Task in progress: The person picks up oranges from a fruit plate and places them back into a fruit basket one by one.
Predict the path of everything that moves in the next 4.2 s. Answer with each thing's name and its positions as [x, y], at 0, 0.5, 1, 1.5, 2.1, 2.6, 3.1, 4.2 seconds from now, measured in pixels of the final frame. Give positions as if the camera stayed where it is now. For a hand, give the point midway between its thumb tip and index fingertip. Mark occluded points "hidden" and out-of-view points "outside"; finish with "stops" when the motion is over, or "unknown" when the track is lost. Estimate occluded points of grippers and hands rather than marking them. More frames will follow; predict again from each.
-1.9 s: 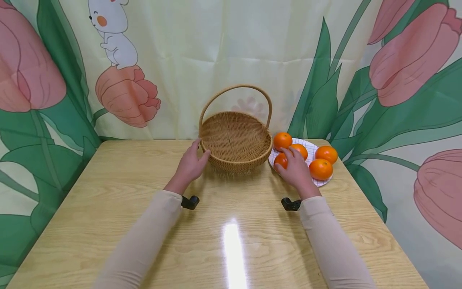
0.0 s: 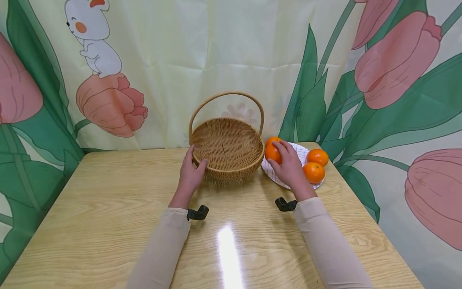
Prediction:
orange: [274, 154] [271, 143] [253, 143] [242, 149] [236, 157] [231, 164] [230, 166] [233, 162]
right hand: [273, 151] [271, 140] [253, 141] [240, 146] [234, 154] [228, 160] [227, 163] [240, 153]

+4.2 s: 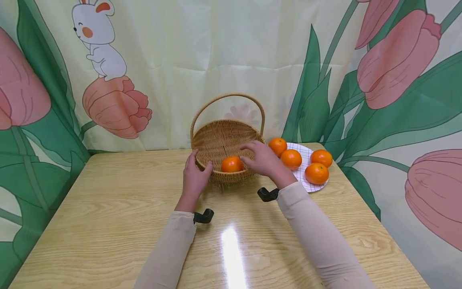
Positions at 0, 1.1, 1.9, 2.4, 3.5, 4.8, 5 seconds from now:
right hand: [242, 154] [270, 146] [281, 150] [285, 153] [288, 156] [286, 154] [286, 153]

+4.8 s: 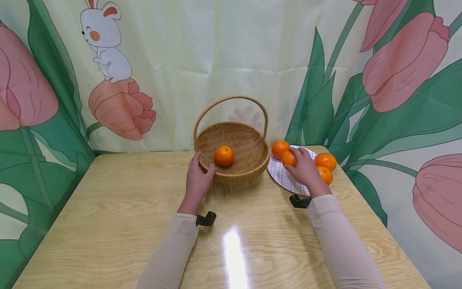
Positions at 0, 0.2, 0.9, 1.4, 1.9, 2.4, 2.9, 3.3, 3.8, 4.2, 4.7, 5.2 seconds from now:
orange: [291, 160] [290, 158] [286, 151] [281, 148] [274, 147] [264, 146] [257, 149] [252, 152] [246, 155] [243, 158] [240, 162] [239, 166]
right hand: [290, 157] [289, 156] [286, 149] [280, 146] [273, 145] [264, 146] [256, 148] [250, 151] [245, 155] [242, 157] [239, 160] [238, 163]

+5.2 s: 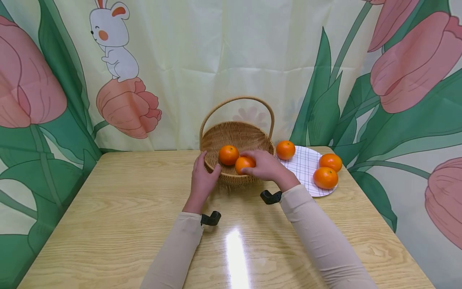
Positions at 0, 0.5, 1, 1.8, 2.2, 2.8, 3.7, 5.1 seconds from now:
orange: [245, 165] [238, 166] stops
right hand: [243, 163] [244, 162] [252, 157] [273, 151] [283, 152] [296, 155] [312, 161] [323, 176]

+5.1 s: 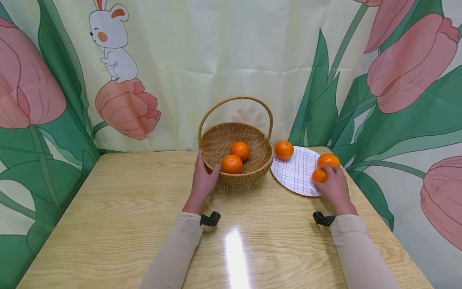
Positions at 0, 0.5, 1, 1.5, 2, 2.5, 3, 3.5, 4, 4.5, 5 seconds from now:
orange: [323, 177] [320, 177] [317, 177] [311, 175] [305, 168] [299, 162] [295, 157] [289, 153] [279, 149] [270, 148] [261, 150]
right hand: [322, 176] [320, 176] [317, 176] [311, 174] [306, 167] [300, 160] [295, 156] [289, 152] [279, 149] [270, 148] [260, 150]

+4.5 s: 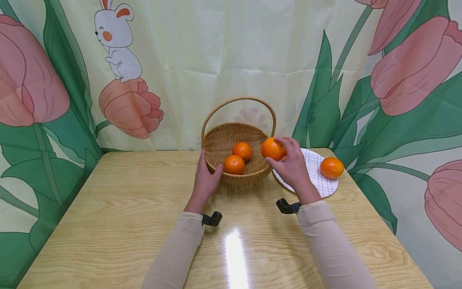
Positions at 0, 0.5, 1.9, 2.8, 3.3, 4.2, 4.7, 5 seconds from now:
orange: [273, 149] [264, 151] [240, 165] stops
right hand: [273, 149] [263, 151] [260, 156] [282, 152] [294, 152] [313, 155] [321, 156] [324, 157]

